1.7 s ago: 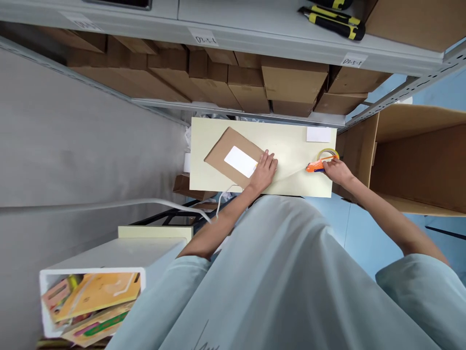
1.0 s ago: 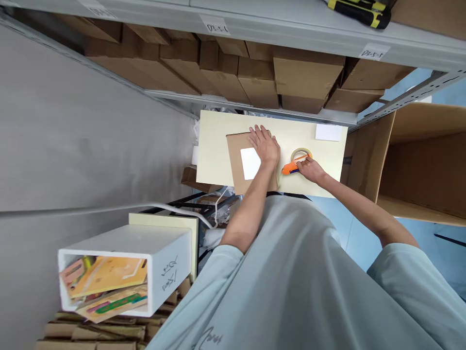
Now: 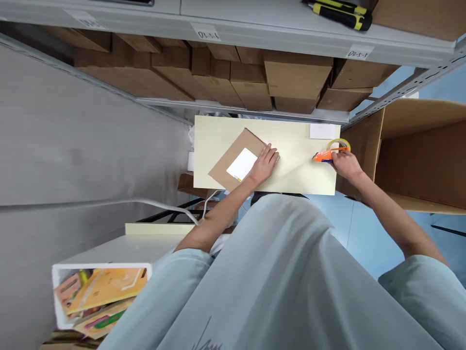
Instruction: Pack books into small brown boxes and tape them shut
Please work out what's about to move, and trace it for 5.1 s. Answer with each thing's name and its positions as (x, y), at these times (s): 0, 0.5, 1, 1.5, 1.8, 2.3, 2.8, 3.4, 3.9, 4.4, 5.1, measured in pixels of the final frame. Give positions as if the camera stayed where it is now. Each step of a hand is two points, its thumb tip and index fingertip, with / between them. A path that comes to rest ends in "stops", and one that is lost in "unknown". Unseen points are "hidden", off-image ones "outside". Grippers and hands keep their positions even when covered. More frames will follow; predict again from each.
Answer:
small brown cardboard box with white label: (240, 162) (245, 167) (230, 172) (230, 172) (239, 166) (247, 167) (247, 166) (247, 164) (247, 165) (240, 152) (250, 153)
orange and blue tape dispenser: (331, 153) (297, 150) (285, 90) outside outside stops
left hand: (276, 161)/(281, 156) (278, 173)/(285, 171) (276, 130)/(275, 105) (256, 55)/(253, 4) (235, 138)/(226, 123) (231, 177)/(216, 175) (233, 176)/(218, 173) (233, 179)/(219, 174) (231, 181)/(224, 180) (210, 164)/(220, 162) (236, 148)/(225, 143)
right hand: (327, 163)/(330, 159) (295, 156)/(301, 151) (284, 104)/(291, 91) outside (274, 41)/(277, 11) (289, 162)/(293, 160) (284, 159)/(285, 156) (279, 149)/(279, 152) (287, 155)/(281, 153) (265, 161)/(274, 151) (266, 149)/(283, 146)

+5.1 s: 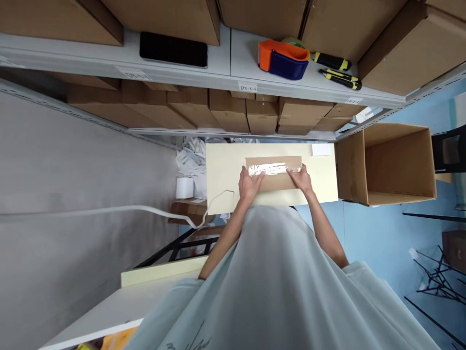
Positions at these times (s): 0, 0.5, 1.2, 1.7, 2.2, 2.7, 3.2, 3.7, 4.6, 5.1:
small brown cardboard box with white label: (274, 173) (274, 172) (265, 174) (267, 164) (269, 167) (279, 164) stops
white label sticker with yellow mark: (322, 149) (322, 149) (322, 149) (322, 149) (322, 149) (322, 149) (322, 149) (321, 148) (310, 147) (311, 148)
left hand: (262, 171)/(247, 166) (275, 173)/(265, 160) (260, 165)/(243, 163) unknown
right hand: (288, 169)/(297, 164) (284, 172)/(285, 159) (308, 171)/(306, 164) (298, 173)/(297, 164) (302, 183)/(299, 175) (315, 157)/(313, 150) (329, 155)/(322, 154) (329, 154)/(324, 154) (314, 153)/(310, 143) (311, 153)/(309, 143)

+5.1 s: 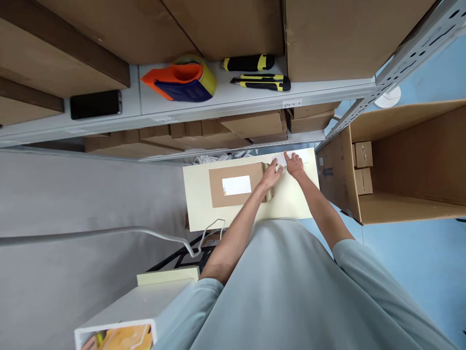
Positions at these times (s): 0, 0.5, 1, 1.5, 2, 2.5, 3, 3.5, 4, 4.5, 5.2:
white label sticker with yellow mark: (281, 159) (271, 182) (212, 238) (145, 223) (111, 240) (134, 241) (161, 233) (138, 267) (150, 254) (132, 261) (34, 307)
left hand: (286, 166)/(278, 157) (264, 188)/(263, 177) (213, 216)/(218, 215) (170, 234)/(188, 234) (135, 256)/(156, 248) (145, 262)/(163, 254) (160, 263)/(173, 257) (175, 256)/(181, 256) (171, 245)/(174, 244) (124, 207)/(125, 210) (108, 256)/(133, 248)
right hand: (288, 163)/(286, 151) (289, 163)/(290, 152) (223, 233)/(240, 230) (161, 228)/(191, 217) (137, 243)/(171, 227) (157, 245)/(186, 230) (177, 241)/(198, 223) (168, 263)/(177, 257) (188, 241)/(196, 240) (167, 250)/(181, 249) (70, 294)/(89, 299)

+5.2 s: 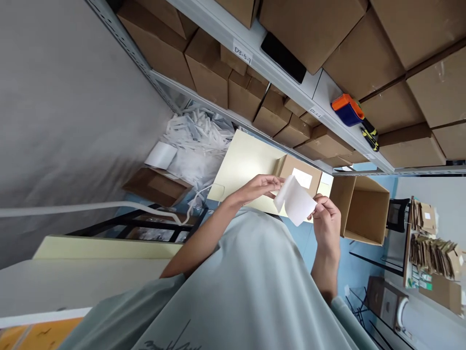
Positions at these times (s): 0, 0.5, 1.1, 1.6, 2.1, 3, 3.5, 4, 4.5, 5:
white label sticker with yellow mark: (299, 202) (303, 185) (307, 187) (314, 186) (315, 189) (299, 179) stops
white label backing paper: (282, 193) (250, 163) hidden hidden hidden hidden hidden hidden hidden hidden
left hand: (283, 188)/(280, 190) (246, 159)/(244, 158) (237, 117)/(237, 119) (317, 189)/(308, 190) (320, 193)/(311, 195) (306, 186)/(302, 186) (301, 185)/(300, 186) (304, 188)/(304, 189) (298, 183)/(297, 171) (297, 183)/(297, 172)
right hand: (315, 203)/(314, 212) (320, 194)/(319, 204) (324, 193)/(320, 198) (312, 204)/(307, 207) (328, 195)/(323, 197) (307, 174)/(307, 176) (302, 172)/(302, 174) (305, 174)/(303, 174) (299, 184)/(300, 173) (302, 184)/(304, 175)

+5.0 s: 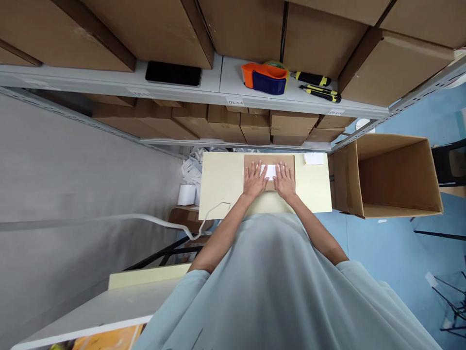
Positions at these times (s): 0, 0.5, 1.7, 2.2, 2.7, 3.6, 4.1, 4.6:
small brown cardboard box with white label: (269, 172) (269, 172) (269, 172) (269, 172) (269, 173) (326, 184) (377, 231) (429, 222)
white label sticker with yellow mark: (270, 172) (270, 172) (270, 172) (270, 172) (269, 171) (327, 172) (377, 214) (423, 209)
left hand: (267, 178)/(266, 166) (266, 177)/(265, 165) (258, 176)/(256, 165) (247, 183)/(239, 172) (257, 191)/(245, 178) (308, 204)/(295, 192) (357, 246)/(342, 230) (419, 230)/(398, 221)
right hand: (275, 177)/(277, 165) (281, 176)/(283, 165) (278, 177)/(281, 166) (283, 178)/(291, 169) (283, 188)/(291, 176) (357, 204)/(352, 185) (410, 261)/(403, 232) (451, 257)/(443, 229)

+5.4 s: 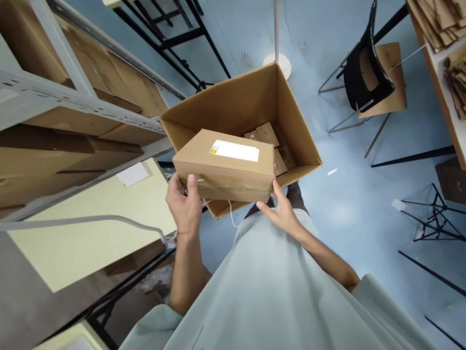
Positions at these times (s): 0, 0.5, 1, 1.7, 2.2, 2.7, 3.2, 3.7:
small brown cardboard box with white label: (227, 165) (235, 177) (260, 168) (245, 162) (232, 150) (237, 150) stops
white label sticker with yellow mark: (234, 151) (239, 148) (248, 147) hidden hidden hidden hidden hidden
left hand: (192, 173)/(189, 169) (224, 176)/(215, 178) (234, 160)/(230, 161) (233, 144)/(229, 140) (227, 139)/(225, 138) unknown
right hand: (257, 203)/(273, 172) (265, 178)/(273, 159) (265, 160)/(269, 155) (241, 160)/(239, 161) (228, 155)/(226, 156) (236, 164)/(239, 166) (219, 183)/(230, 182) (133, 287)/(157, 257)

